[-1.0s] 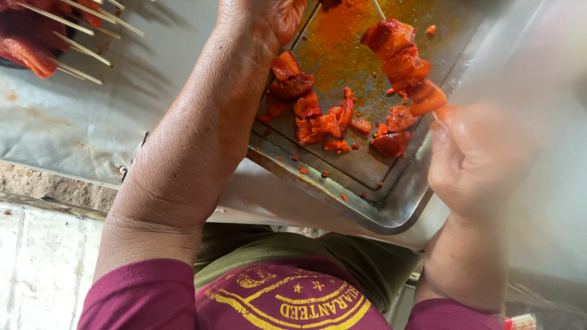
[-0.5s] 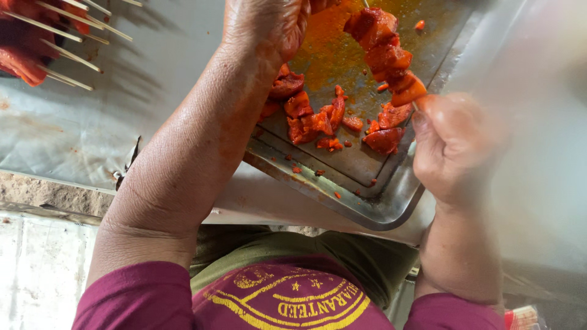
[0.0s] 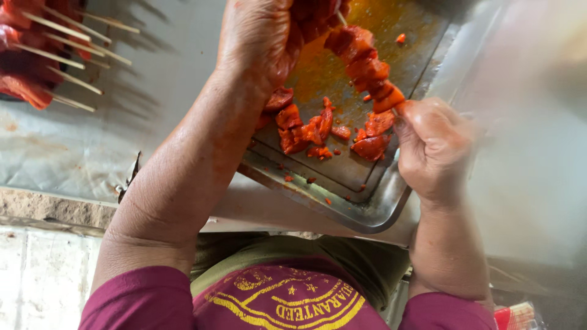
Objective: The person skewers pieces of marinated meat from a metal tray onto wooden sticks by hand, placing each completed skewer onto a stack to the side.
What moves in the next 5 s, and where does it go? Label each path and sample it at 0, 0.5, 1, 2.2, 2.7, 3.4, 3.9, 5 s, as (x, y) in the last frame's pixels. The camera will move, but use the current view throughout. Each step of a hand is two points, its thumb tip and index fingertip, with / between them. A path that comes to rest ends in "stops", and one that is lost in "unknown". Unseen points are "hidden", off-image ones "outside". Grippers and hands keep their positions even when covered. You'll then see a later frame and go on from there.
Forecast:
wooden skewer loaded with marinated meat: (363, 62) (365, 30) (361, 30) (373, 33) (362, 36) outside hidden hidden
left hand: outside (372, 33)/(380, 12) (363, 26)/(371, 3) (381, 36)/(388, 19) outside (369, 101)/(368, 68) (358, 104)/(368, 77) (337, 51)/(347, 47)
right hand: (398, 113)/(400, 118) (398, 105)/(398, 101) (399, 105)/(397, 100) (404, 111)/(405, 102) (407, 111)/(400, 101) outside outside (451, 163)/(456, 156)

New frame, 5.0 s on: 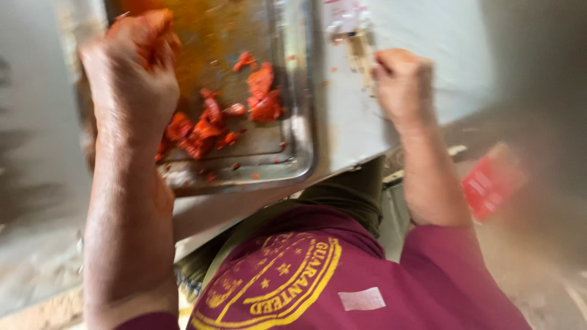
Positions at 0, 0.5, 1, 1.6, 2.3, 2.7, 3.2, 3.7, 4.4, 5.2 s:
thin wooden skewer stick: hidden (387, 84) (325, 48) outside (179, 37) (181, 36) (182, 44) (181, 14) outside outside
orange-red marinated meat chunk: hidden hidden hidden (214, 72) outside outside outside (220, 36) (254, 8) (250, 14)
left hand: (168, 44)/(173, 34) (203, 137)/(171, 73) (205, 74)/(202, 60) (214, 85)/(208, 70) outside outside outside (203, 31)/(217, 17) (182, 64)/(180, 66) (189, 82)/(179, 54)
right hand: (378, 65)/(377, 55) (417, 133)/(419, 125) (347, 67)/(338, 59) (278, 37)/(271, 28) (265, 74)/(255, 72) (266, 72)/(254, 71) (255, 79)/(242, 74) (253, 74)/(247, 70) (289, 41)/(281, 33) (286, 42)/(277, 43)

